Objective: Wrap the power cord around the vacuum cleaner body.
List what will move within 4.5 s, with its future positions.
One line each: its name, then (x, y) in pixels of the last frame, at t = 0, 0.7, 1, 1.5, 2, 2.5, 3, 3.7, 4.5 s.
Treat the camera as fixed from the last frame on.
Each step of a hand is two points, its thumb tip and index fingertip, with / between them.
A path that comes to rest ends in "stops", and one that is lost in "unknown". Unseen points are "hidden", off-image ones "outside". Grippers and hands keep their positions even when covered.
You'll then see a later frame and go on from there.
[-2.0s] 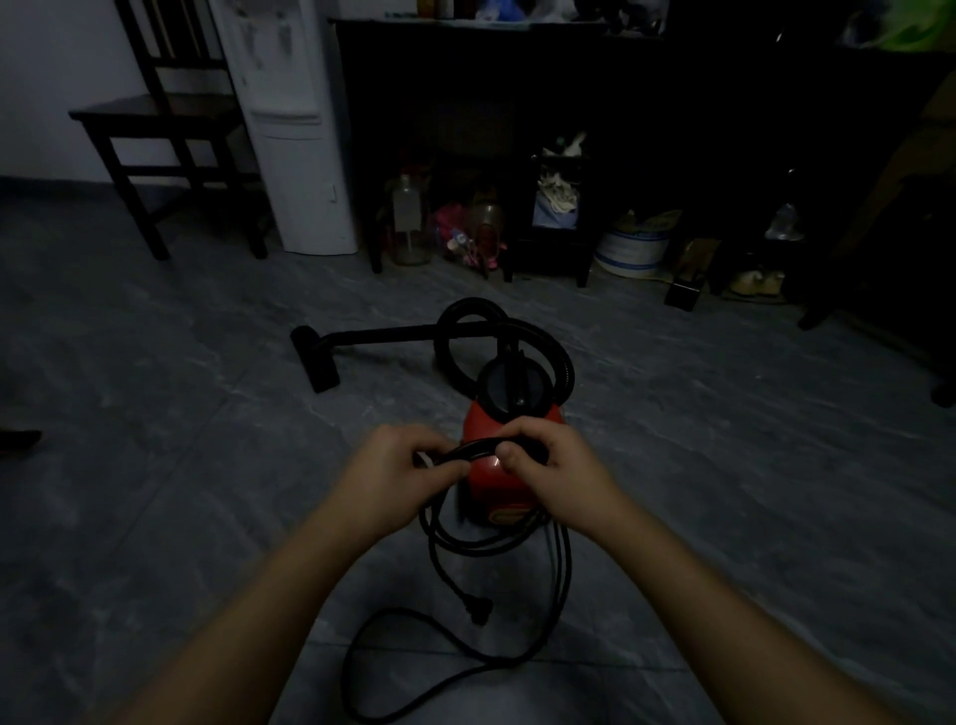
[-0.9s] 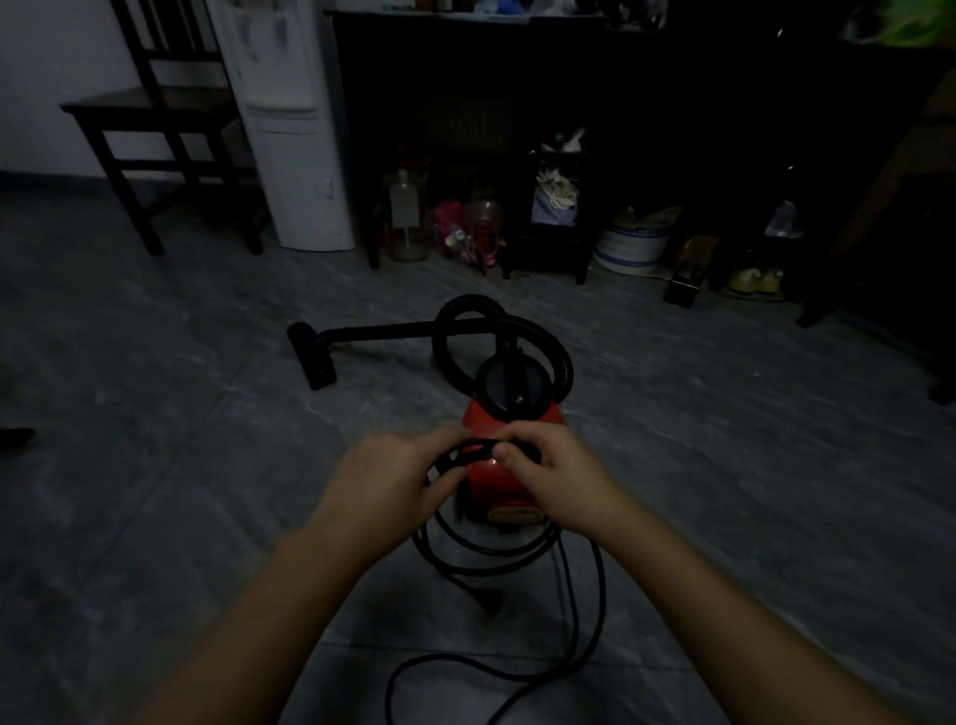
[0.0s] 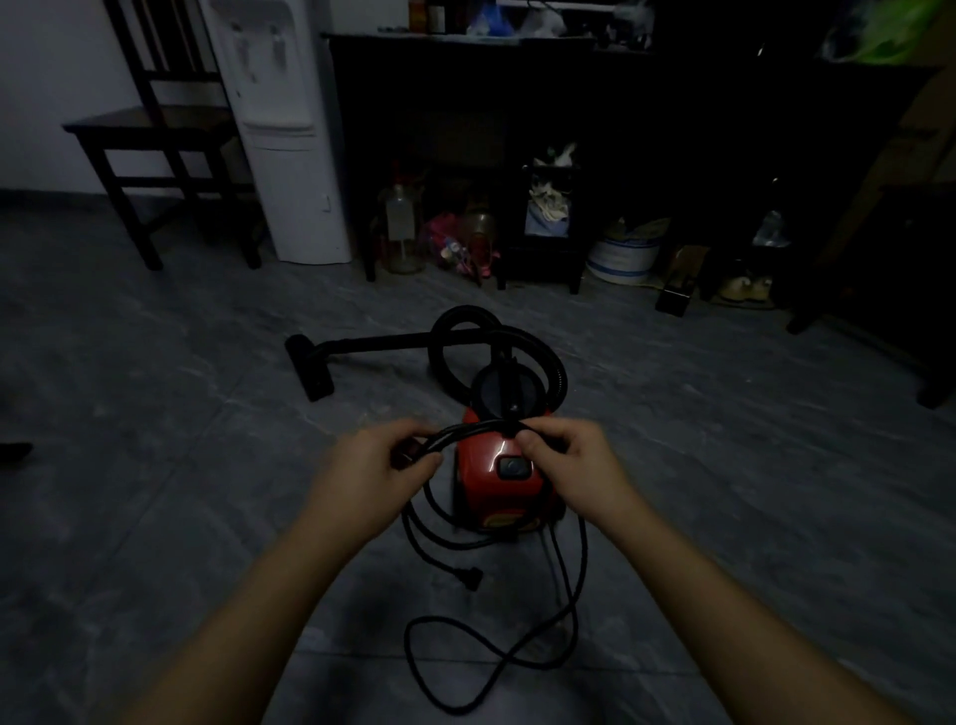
black power cord: (481, 541) (464, 526) (465, 516) (464, 515) (453, 477) (449, 478) (473, 488) (453, 518) (459, 523)
left hand: (438, 458)/(446, 438) (429, 434)/(434, 428) (431, 427)/(433, 415) (420, 419)/(423, 408) (393, 393)/(393, 373) (392, 370)/(399, 352) (433, 374)/(441, 357) (396, 432)/(408, 425) (403, 441)/(413, 438)
right hand: (519, 432)/(503, 425) (510, 435)/(495, 432) (517, 429)/(496, 442) (495, 439)/(480, 453) (498, 435)/(476, 452) (459, 514)/(455, 499) (440, 543)/(439, 526) (502, 482)/(499, 480) (522, 447)/(481, 447)

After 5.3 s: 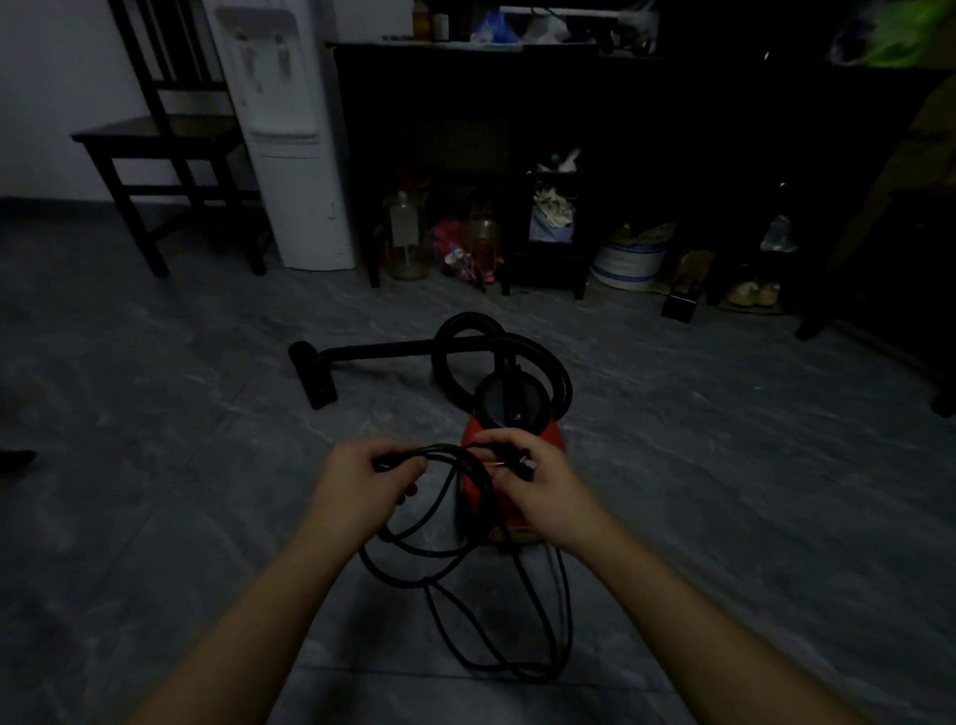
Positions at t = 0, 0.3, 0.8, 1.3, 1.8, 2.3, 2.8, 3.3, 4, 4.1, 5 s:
black power cord: (466, 546) (465, 551) (464, 569) (467, 568) (473, 576) (465, 535) (476, 557) (471, 542) (476, 543) (475, 556) (482, 529)
left hand: (421, 458)/(428, 451) (422, 460)/(430, 453) (437, 475)/(438, 465) (421, 461)/(424, 446) (463, 459)/(455, 447) (413, 429)/(417, 416) (454, 490)/(455, 486) (443, 448)/(449, 448) (459, 474)/(464, 467) (464, 485)/(470, 483) (458, 463)/(453, 462)
right hand: (493, 469)/(477, 442) (493, 459)/(469, 444) (480, 469)/(480, 471) (480, 461)/(467, 453) (477, 468)/(459, 446) (484, 454)/(466, 454) (479, 480)/(462, 479) (492, 446)/(479, 446) (503, 448)/(491, 458) (487, 466)/(477, 476) (509, 446)/(497, 449)

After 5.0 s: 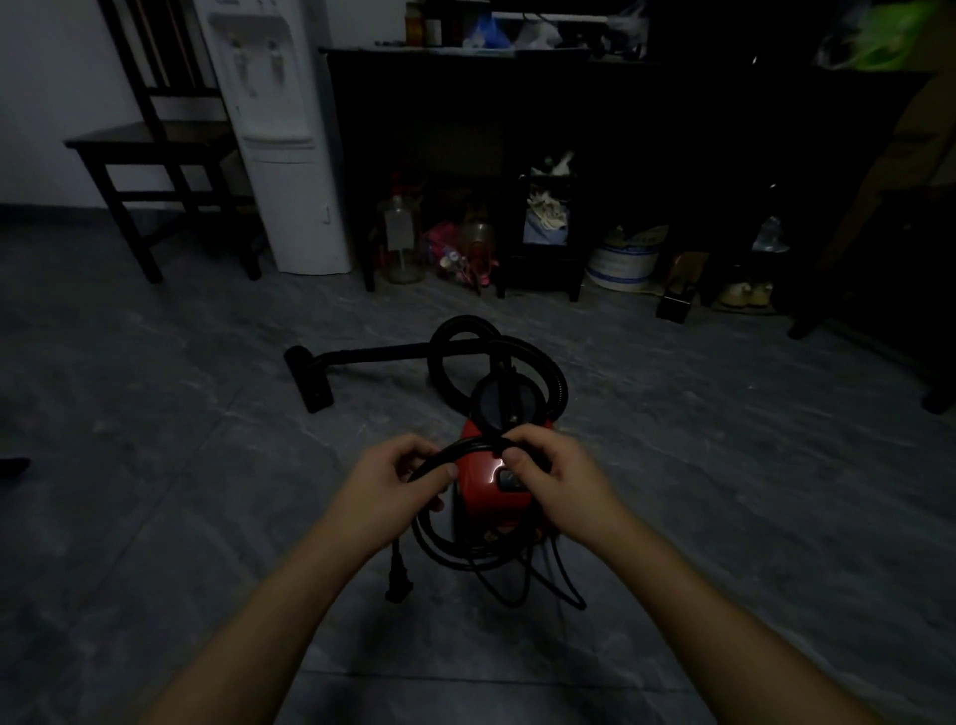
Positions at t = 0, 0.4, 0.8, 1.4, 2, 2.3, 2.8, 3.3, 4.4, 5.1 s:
black power cord: (478, 531) (473, 546) (473, 524) (471, 529) (472, 513) (473, 515) (477, 535) (458, 495) (475, 519) (471, 535)
left hand: (453, 466)/(449, 464) (461, 457)/(461, 483) (440, 431)/(449, 454) (449, 471)/(449, 453) (427, 448)/(428, 451) (425, 454)/(424, 460) (445, 477)/(447, 469) (392, 441)/(408, 430) (451, 469)/(445, 471) (451, 478)/(457, 470)
right hand: (504, 448)/(492, 451) (476, 467)/(465, 465) (492, 451)/(480, 443) (488, 468)/(483, 473) (504, 443)/(489, 447) (507, 437)/(487, 437) (487, 463)/(475, 467) (495, 464)/(495, 455) (499, 466)/(478, 458) (487, 478)/(481, 486)

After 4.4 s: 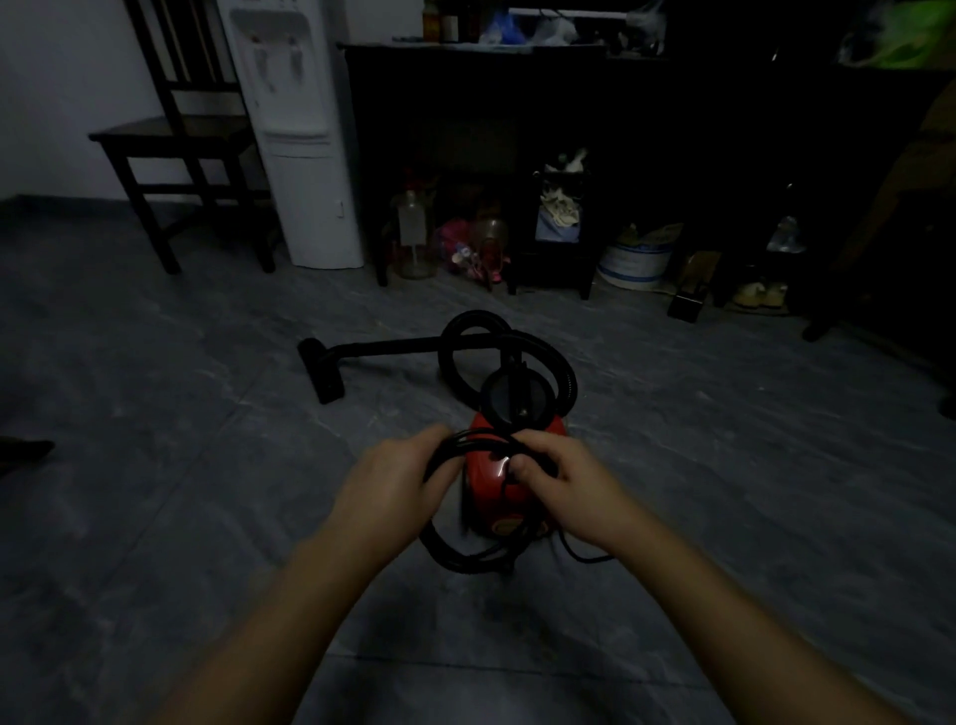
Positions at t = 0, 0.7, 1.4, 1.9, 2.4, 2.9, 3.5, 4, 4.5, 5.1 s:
black power cord: (485, 505) (482, 521) (488, 519) (489, 495) (507, 506) (519, 509) (511, 499) (500, 511) (498, 505) (497, 499)
left hand: (463, 456)/(457, 458) (463, 465)/(469, 457) (482, 452)/(474, 470) (467, 429)/(465, 452) (477, 448)/(494, 450) (493, 465)/(497, 443) (477, 454)/(486, 439) (479, 465)/(498, 456) (466, 456)/(472, 456) (458, 446)/(462, 447)
right hand: (510, 455)/(489, 447) (498, 467)/(492, 474) (507, 444)/(491, 449) (517, 443)/(510, 454) (520, 440)/(510, 446) (541, 444)/(523, 449) (542, 435)/(531, 449) (517, 454)/(505, 456) (527, 446)/(512, 448) (527, 447)/(514, 451)

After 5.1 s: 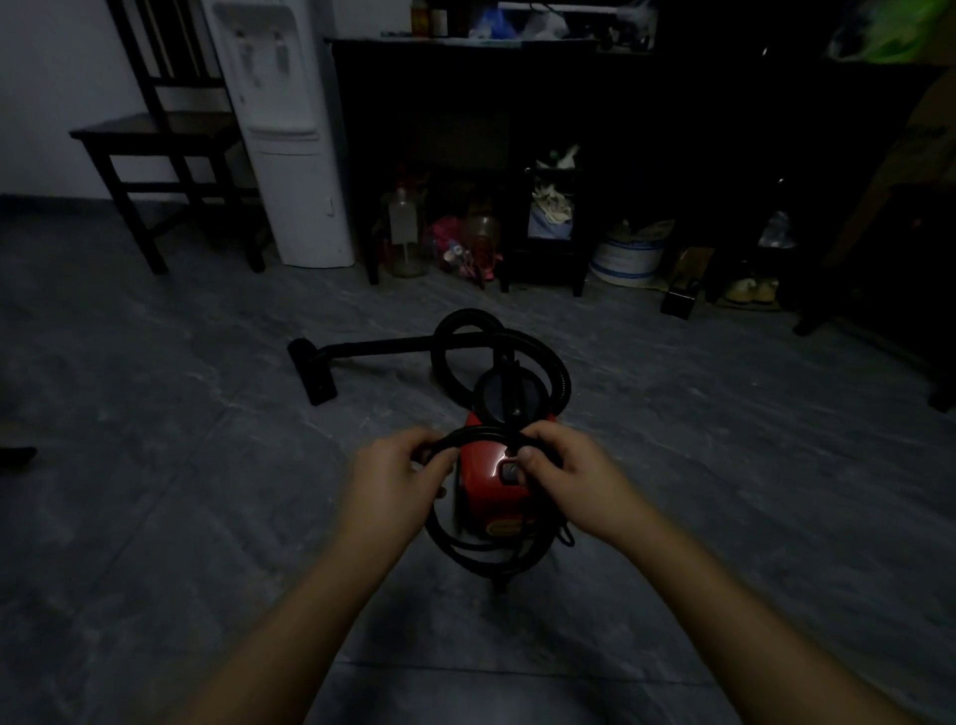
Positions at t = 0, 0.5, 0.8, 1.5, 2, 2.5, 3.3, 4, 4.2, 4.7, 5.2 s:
black power cord: (490, 502) (495, 498) (505, 491) (496, 504) (489, 524) (455, 503) (435, 497) (450, 509) (446, 503) (437, 507) (459, 513)
left hand: (450, 448)/(454, 450) (469, 455)/(443, 415) (490, 464)/(481, 459) (475, 450)/(486, 431) (478, 474)/(496, 437) (424, 454)/(442, 440) (386, 441)/(401, 435) (416, 447)/(428, 441) (412, 444)/(423, 437) (401, 453)/(416, 457) (430, 460)/(442, 459)
right hand: (519, 449)/(507, 453) (520, 448)/(509, 453) (524, 445)/(512, 446) (524, 445)/(512, 443) (512, 456)/(503, 465) (536, 454)/(521, 444) (530, 472)/(541, 481) (518, 470)/(509, 464) (524, 460)/(523, 460) (524, 451)/(529, 436) (527, 447)/(513, 419)

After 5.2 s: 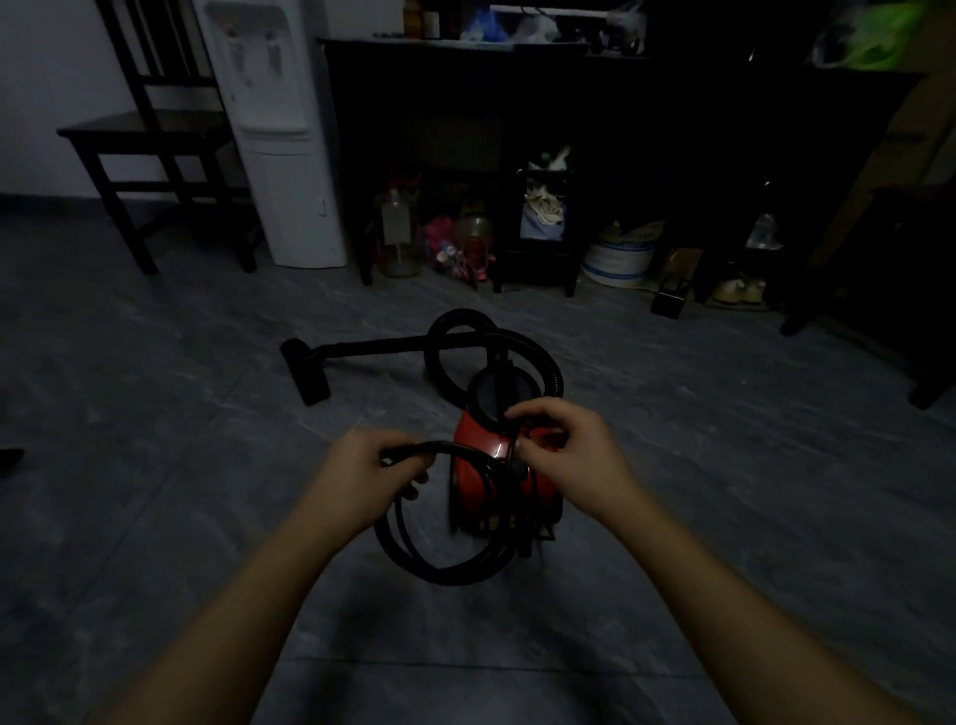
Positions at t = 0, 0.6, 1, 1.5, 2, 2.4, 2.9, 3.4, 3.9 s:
black power cord: (454, 508) (470, 532) (472, 518) (465, 482) (464, 486) (485, 492) (478, 478) (447, 450) (454, 460)
left hand: (426, 456)/(437, 455) (466, 497)/(456, 469) (468, 487)/(482, 471) (442, 445)/(440, 444) (447, 446)/(440, 449) (459, 478)/(445, 468) (440, 460)/(444, 448) (411, 439)/(413, 429) (416, 443)/(423, 433)
right hand: (521, 443)/(507, 415) (488, 458)/(491, 419) (501, 458)/(477, 431) (509, 428)/(494, 413) (490, 466)/(485, 431) (503, 461)/(490, 433) (505, 443)/(496, 430) (529, 487)/(510, 462) (527, 510)/(522, 487)

